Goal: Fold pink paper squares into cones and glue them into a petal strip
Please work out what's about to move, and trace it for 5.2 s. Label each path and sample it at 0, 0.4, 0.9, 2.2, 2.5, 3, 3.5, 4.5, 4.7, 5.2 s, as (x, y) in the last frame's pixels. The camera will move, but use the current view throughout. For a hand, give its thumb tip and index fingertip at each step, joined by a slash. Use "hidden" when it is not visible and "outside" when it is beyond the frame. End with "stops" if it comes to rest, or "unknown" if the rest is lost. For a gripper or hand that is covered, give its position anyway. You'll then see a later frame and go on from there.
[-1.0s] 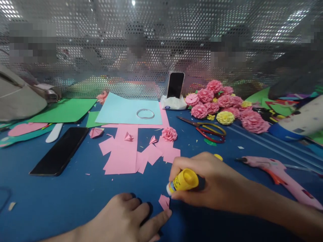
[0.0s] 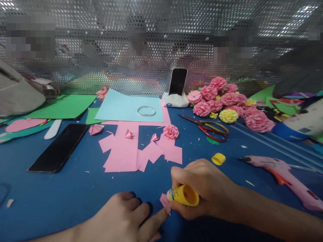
yellow glue stick: (182, 195) (183, 193) (183, 195) (180, 191) (178, 193) (184, 186) (179, 193) (182, 191) (188, 183) (186, 186)
right hand: (168, 202)/(183, 190) (171, 201)/(184, 190) (172, 197)/(184, 189) (168, 202)/(178, 192) (168, 204)/(178, 192) (169, 199)/(178, 190) (170, 200)/(181, 191) (174, 195)/(184, 188) (174, 191)/(185, 186) (174, 192)/(184, 188)

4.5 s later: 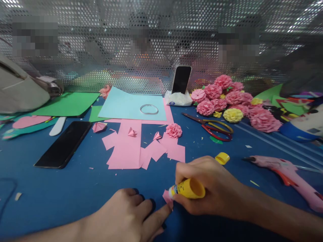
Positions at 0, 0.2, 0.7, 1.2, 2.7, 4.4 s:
yellow glue stick: (186, 190) (193, 181) (190, 184) (190, 184) (194, 174) (180, 138)
right hand: (178, 193)/(188, 187) (178, 189)/(189, 184) (178, 190)/(188, 186) (177, 192)/(185, 186) (177, 182)/(187, 178) (182, 145)/(174, 134)

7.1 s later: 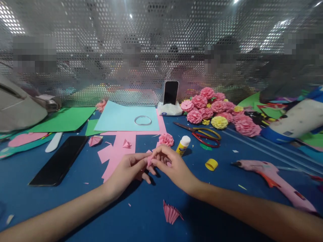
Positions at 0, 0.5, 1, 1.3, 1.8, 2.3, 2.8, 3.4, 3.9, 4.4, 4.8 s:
pink folded paper cone: (150, 161) (151, 161) (151, 163) (151, 165) (151, 167) (151, 169) (151, 169) (151, 169) (152, 164) stops
left hand: (155, 158)/(160, 161) (158, 163)/(161, 156) (161, 162)/(160, 172) (162, 165)/(164, 178) (160, 164)/(163, 183) (161, 167)/(165, 185) (160, 166)/(165, 183) (159, 166)/(165, 183) (159, 165)/(161, 177) (156, 163)/(157, 176) (154, 160)/(152, 170)
right hand: (152, 159)/(153, 159) (155, 161)/(154, 162) (153, 162)/(152, 161) (153, 162)/(151, 163) (154, 165)/(155, 169) (152, 167)/(159, 169) (150, 166)/(155, 166) (148, 168)/(155, 166) (153, 160)/(158, 162) (153, 162)/(157, 164) (151, 162)/(156, 166)

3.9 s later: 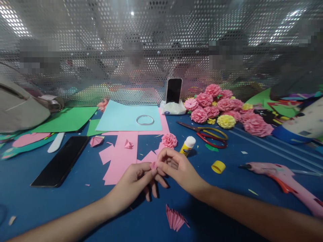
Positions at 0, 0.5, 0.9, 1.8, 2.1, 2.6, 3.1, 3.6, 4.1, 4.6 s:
pink folded paper cone: (154, 166) (154, 166) (154, 165) (155, 167) (153, 169) (154, 172) (155, 171) (153, 171) stops
left hand: (162, 168)/(164, 181) (159, 166)/(160, 179) (157, 162)/(154, 173) (158, 165)/(155, 175) (158, 166)/(156, 177) (158, 171)/(155, 182) (158, 166)/(156, 176) (156, 163)/(152, 173) stops
right hand: (156, 163)/(161, 164) (155, 165)/(160, 166) (153, 165)/(159, 168) (155, 162)/(158, 167) (152, 168)/(156, 169) (150, 171)/(156, 171) (152, 167)/(156, 168) (154, 167)/(157, 170) (157, 171)/(157, 173) (157, 169)/(157, 171)

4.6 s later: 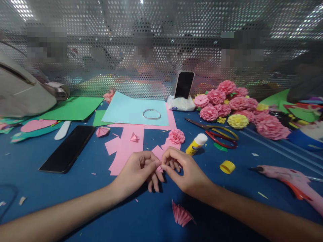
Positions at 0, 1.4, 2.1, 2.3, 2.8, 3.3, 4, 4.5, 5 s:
pink folded paper cone: (160, 168) (164, 165) (162, 161) (162, 161) (162, 161) (162, 161) (162, 163) (162, 164) (167, 166)
left hand: (166, 160)/(161, 169) (166, 161)/(161, 167) (167, 160)/(159, 166) (166, 160)/(159, 167) (165, 160)/(158, 167) (165, 162)/(159, 165) (166, 164)/(161, 169) stops
right hand: (164, 165)/(164, 167) (165, 161)/(168, 170) (163, 161)/(165, 158) (162, 161)/(165, 163) (160, 161)/(165, 164) (160, 162)/(165, 164) (160, 163)/(166, 168) (162, 165)/(167, 171) (169, 160)/(166, 159)

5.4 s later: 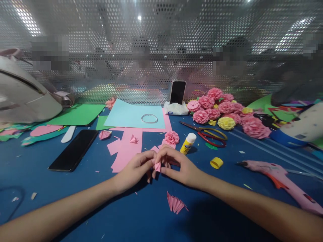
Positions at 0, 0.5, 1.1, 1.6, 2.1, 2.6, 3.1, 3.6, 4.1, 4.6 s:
pink paper petal strip: (176, 203) (176, 203) (178, 205) (163, 175) (166, 182) (166, 182) (166, 184) (166, 187) (165, 187) (166, 182)
pink folded paper cone: (157, 165) (158, 168) (181, 175) (178, 176) (174, 184) (173, 184) (173, 186) (173, 187) (174, 185) (176, 179)
left hand: (161, 157)/(159, 167) (161, 161)/(158, 170) (181, 216)/(181, 199) (158, 176)/(163, 171) (162, 180)/(169, 179) (162, 182)/(172, 179) (164, 183)/(174, 181) (166, 185)/(175, 186) (166, 185)/(175, 184) (164, 170)/(173, 175)
right hand: (159, 169)/(157, 165) (158, 172)/(156, 172) (181, 175)/(181, 178) (178, 175)/(183, 177) (175, 185)/(178, 185) (174, 190)/(178, 187) (174, 184)/(178, 187) (174, 185)/(178, 188) (177, 184)/(178, 187) (180, 180)/(182, 183)

